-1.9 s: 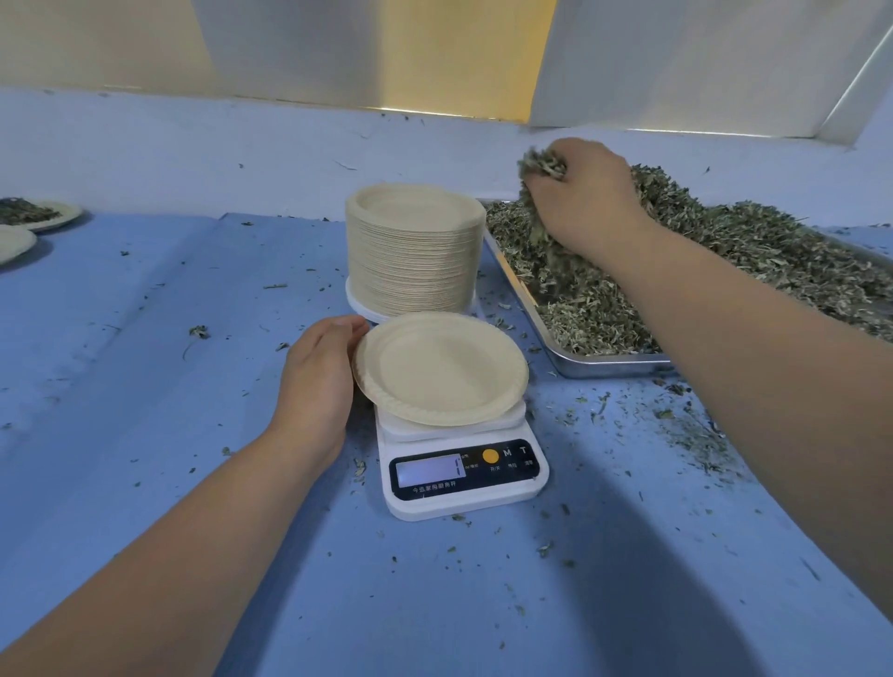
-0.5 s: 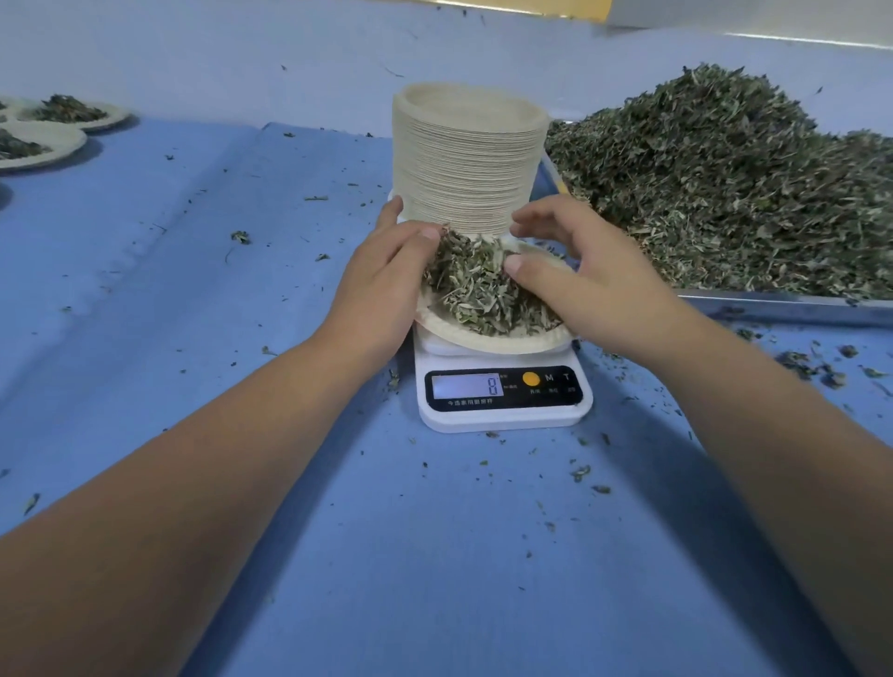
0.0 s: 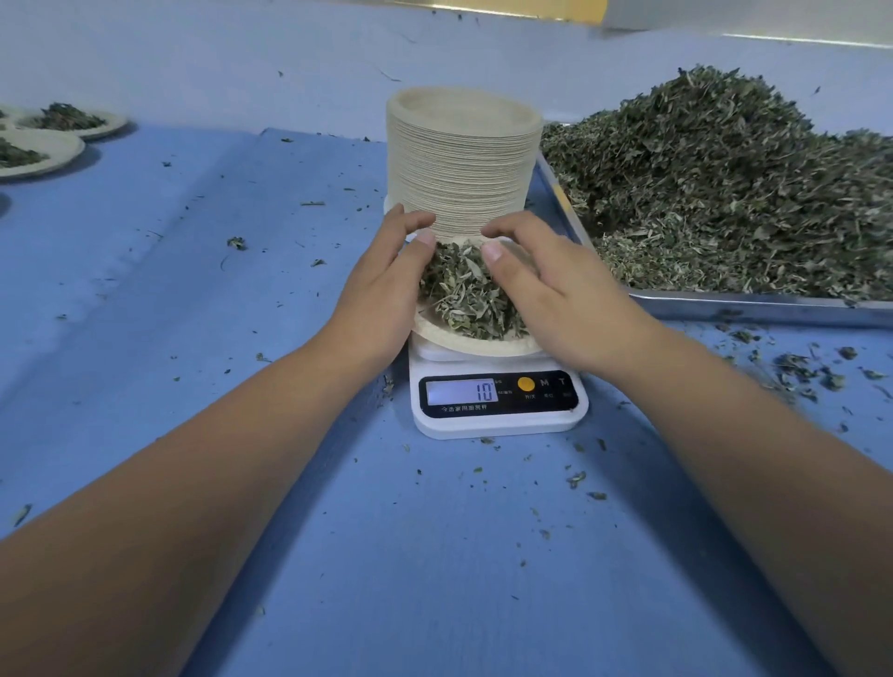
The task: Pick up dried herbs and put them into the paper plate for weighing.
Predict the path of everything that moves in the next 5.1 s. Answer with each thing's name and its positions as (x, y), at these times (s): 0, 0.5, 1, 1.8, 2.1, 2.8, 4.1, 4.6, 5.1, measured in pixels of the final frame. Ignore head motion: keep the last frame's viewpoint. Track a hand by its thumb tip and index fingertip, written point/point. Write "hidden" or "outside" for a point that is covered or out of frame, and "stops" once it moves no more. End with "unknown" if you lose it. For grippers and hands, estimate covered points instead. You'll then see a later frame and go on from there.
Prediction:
beige paper plate: (483, 300) (483, 300) (483, 300) (483, 300) (483, 300) (483, 300) (483, 300) (482, 294) (392, 282)
handful of dried herbs: (472, 289) (467, 282) (498, 261) (487, 262) (490, 273) (490, 293) (490, 293) (478, 292) (382, 280)
left hand: (429, 231)/(446, 210) (415, 252)/(435, 217) (394, 249)/(423, 220) (422, 234)/(440, 216) (438, 231)/(440, 214) (433, 244)/(472, 233) (420, 226)/(422, 192) (394, 257)/(419, 226) (300, 266)/(322, 226)
right hand: (493, 246)/(486, 235) (430, 254)/(435, 245) (456, 204)/(464, 195) (444, 174)/(458, 182) (446, 206)/(448, 195) (525, 160)/(522, 157) (569, 263)/(572, 280) (560, 268)/(562, 267) (435, 340)/(450, 292)

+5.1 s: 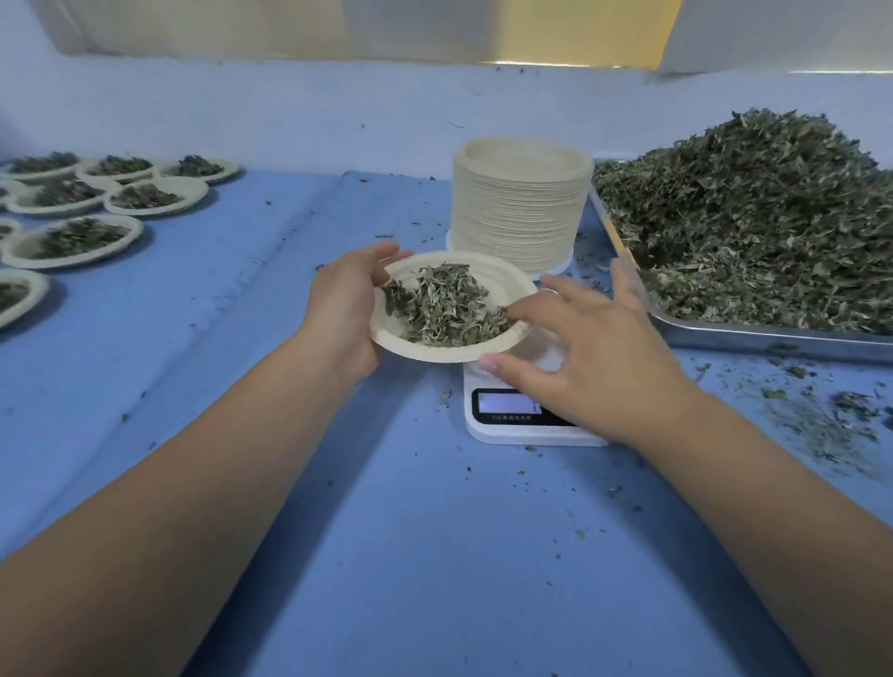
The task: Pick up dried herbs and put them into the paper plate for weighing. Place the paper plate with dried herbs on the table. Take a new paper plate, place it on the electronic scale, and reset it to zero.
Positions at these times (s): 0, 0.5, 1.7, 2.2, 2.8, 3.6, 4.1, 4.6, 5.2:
beige paper plate: (453, 306) (264, 273) (259, 177) (261, 173) (270, 175) stops
beige paper plate: (523, 159) (523, 159) (523, 159) (523, 159) (523, 159) (523, 159) (534, 154) (541, 152) (575, 175)
handful of dried herbs: (445, 304) (260, 273) (259, 173) (261, 170) (269, 170) stops
left hand: (377, 290)/(396, 258) (203, 275)/(207, 267) (240, 247)/(246, 246) (245, 247)/(246, 251) (257, 254)/(266, 262) (482, 206)/(503, 152) (501, 187)/(529, 181) (504, 174)/(572, 126) (490, 196)/(525, 185)
right hand: (487, 355)/(502, 316) (270, 310)/(315, 299) (260, 189)/(291, 181) (268, 188)/(308, 169) (282, 237)/(296, 232) (589, 247)/(572, 221) (631, 289)/(657, 303) (633, 295)/(657, 304) (624, 281)/(657, 306)

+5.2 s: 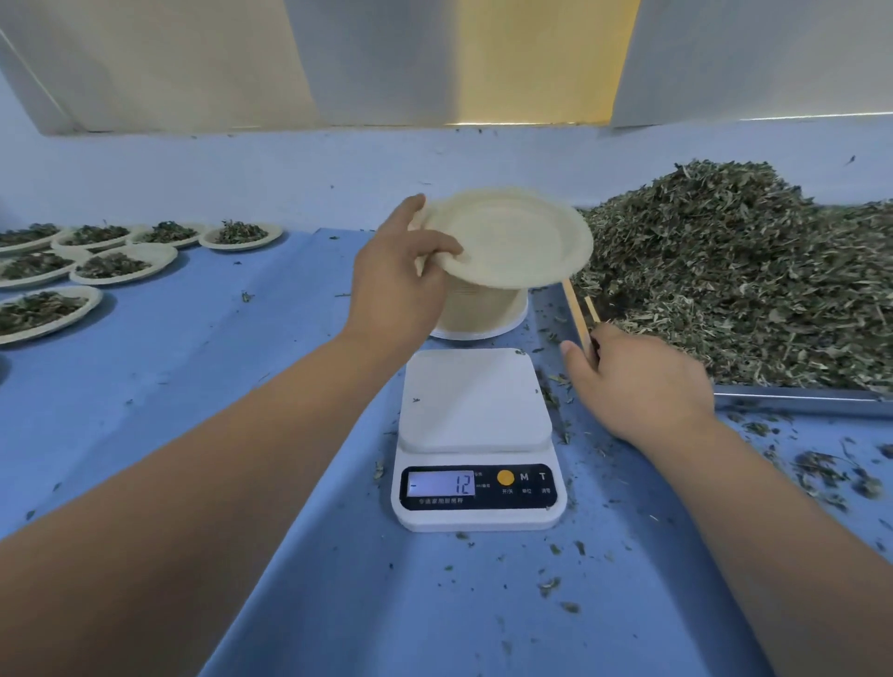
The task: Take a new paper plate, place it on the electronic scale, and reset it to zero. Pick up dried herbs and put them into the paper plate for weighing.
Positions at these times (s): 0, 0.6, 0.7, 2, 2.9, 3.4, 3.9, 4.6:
beige paper plate: (504, 239) (468, 392) stops
handful of dried herbs: hidden hidden hidden (624, 329) (591, 224) (470, 378) stops
left hand: (423, 261)/(457, 249) (407, 363)/(417, 336) (405, 368)/(416, 331) (383, 335)/(404, 323) (385, 341)/(410, 333) stops
right hand: (570, 338)/(607, 362) (570, 343)/(607, 365) (569, 342)/(608, 366) (600, 320)/(615, 349) (566, 193)/(584, 211) (420, 292)/(430, 316) (562, 385)/(537, 357) (574, 387)/(565, 404)

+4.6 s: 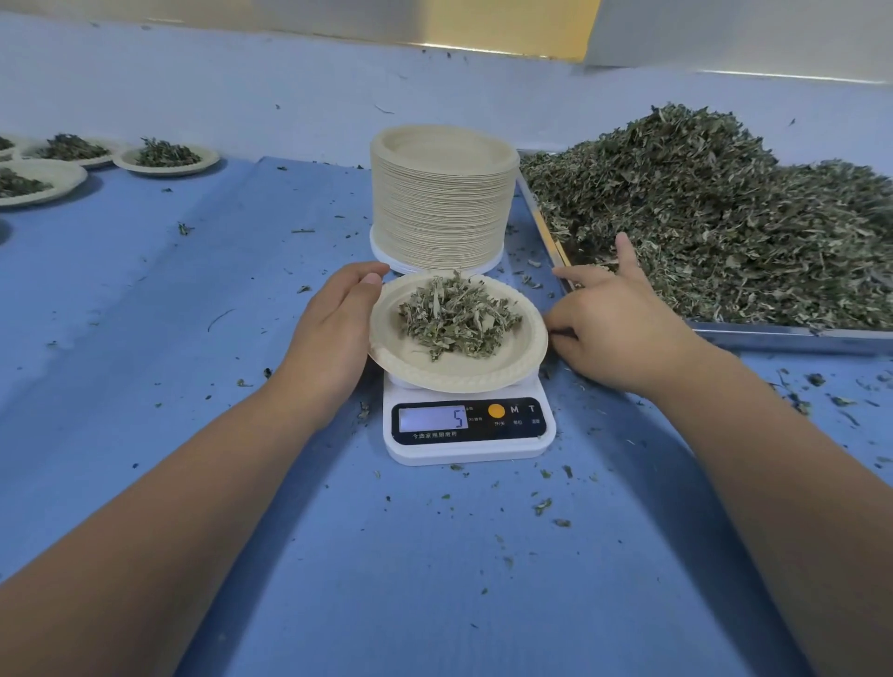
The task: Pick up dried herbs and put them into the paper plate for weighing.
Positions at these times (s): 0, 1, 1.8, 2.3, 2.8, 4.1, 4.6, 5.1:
left hand: (368, 275)/(393, 267) (363, 274)/(395, 269) (353, 269)/(393, 270) (357, 268)/(394, 270) (359, 268)/(398, 273) (403, 288)/(440, 289) (392, 280)/(431, 291) (381, 280)/(412, 268)
right hand: (555, 326)/(545, 343) (579, 281)/(607, 319) (587, 234)/(601, 258) (506, 177)/(518, 202) (380, 280)/(392, 284) (496, 308)/(489, 317) (519, 289)/(508, 290) (544, 280)/(535, 275)

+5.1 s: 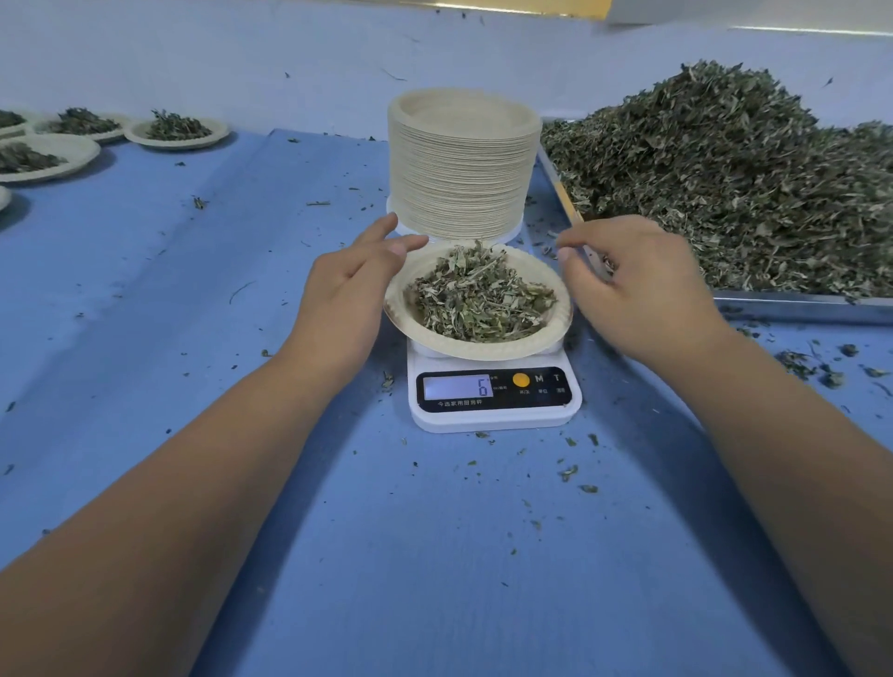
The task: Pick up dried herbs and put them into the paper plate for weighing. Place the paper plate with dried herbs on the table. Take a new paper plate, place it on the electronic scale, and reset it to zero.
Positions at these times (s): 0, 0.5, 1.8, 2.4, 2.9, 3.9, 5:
beige paper plate: (477, 300) (477, 300) (446, 298) (177, 250) (115, 197) (137, 167) (137, 167)
handful of dried herbs: (477, 295) (477, 295) (439, 294) (177, 250) (116, 195) (136, 164) (136, 164)
left hand: (404, 248)/(435, 235) (389, 251)/(386, 206) (361, 260)/(381, 239) (65, 233)/(76, 226) (20, 240)/(42, 218) (53, 253)/(83, 245) (448, 154)/(478, 129)
right hand: (570, 247)/(560, 243) (594, 249)/(610, 265) (504, 296)/(521, 300) (181, 297)/(226, 268) (127, 223)/(170, 205) (172, 229)/(193, 213) (572, 272)/(584, 233)

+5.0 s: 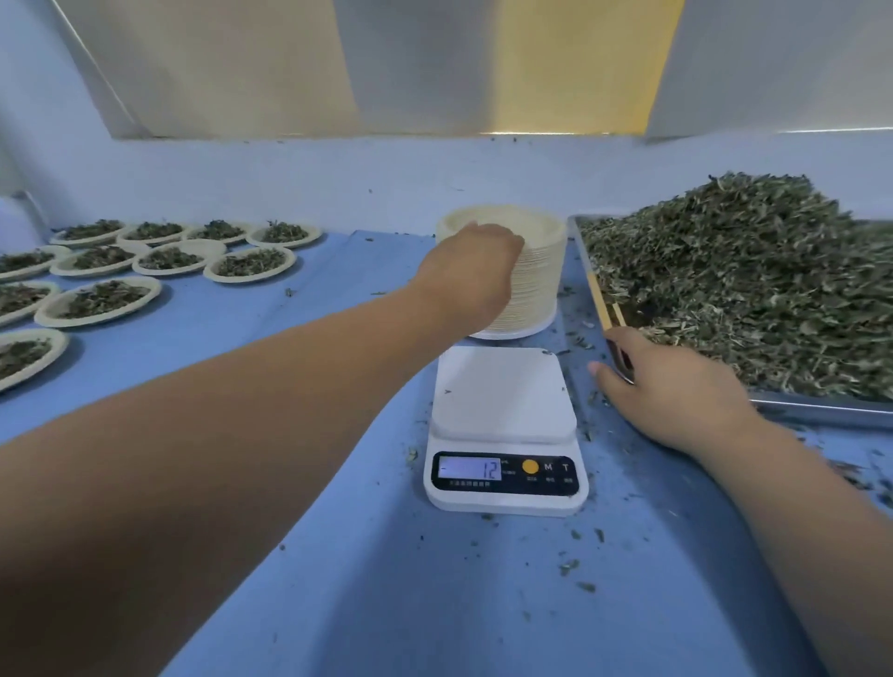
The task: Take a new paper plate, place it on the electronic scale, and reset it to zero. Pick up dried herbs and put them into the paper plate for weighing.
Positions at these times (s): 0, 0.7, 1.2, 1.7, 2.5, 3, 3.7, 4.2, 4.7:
beige paper plate: (502, 225) (508, 223) (507, 216) (543, 254) (498, 378) stops
handful of dried herbs: hidden hidden hidden hidden hidden hidden (656, 322) (610, 277) (480, 369)
left hand: (478, 262)/(506, 241) (485, 229)/(523, 219) (482, 227)/(502, 205) (455, 254)/(482, 230) (398, 361)/(420, 326) (414, 327)/(437, 317) (413, 343)/(437, 321) (416, 342)/(445, 324) (417, 340)/(445, 323)
right hand: (593, 364)/(608, 327) (608, 373)/(609, 324) (610, 373)/(608, 323) (608, 374)/(608, 325) (618, 324)/(618, 316) (597, 312)/(619, 331) (646, 297)/(668, 342) (600, 231)/(607, 286) (466, 319)/(466, 334)

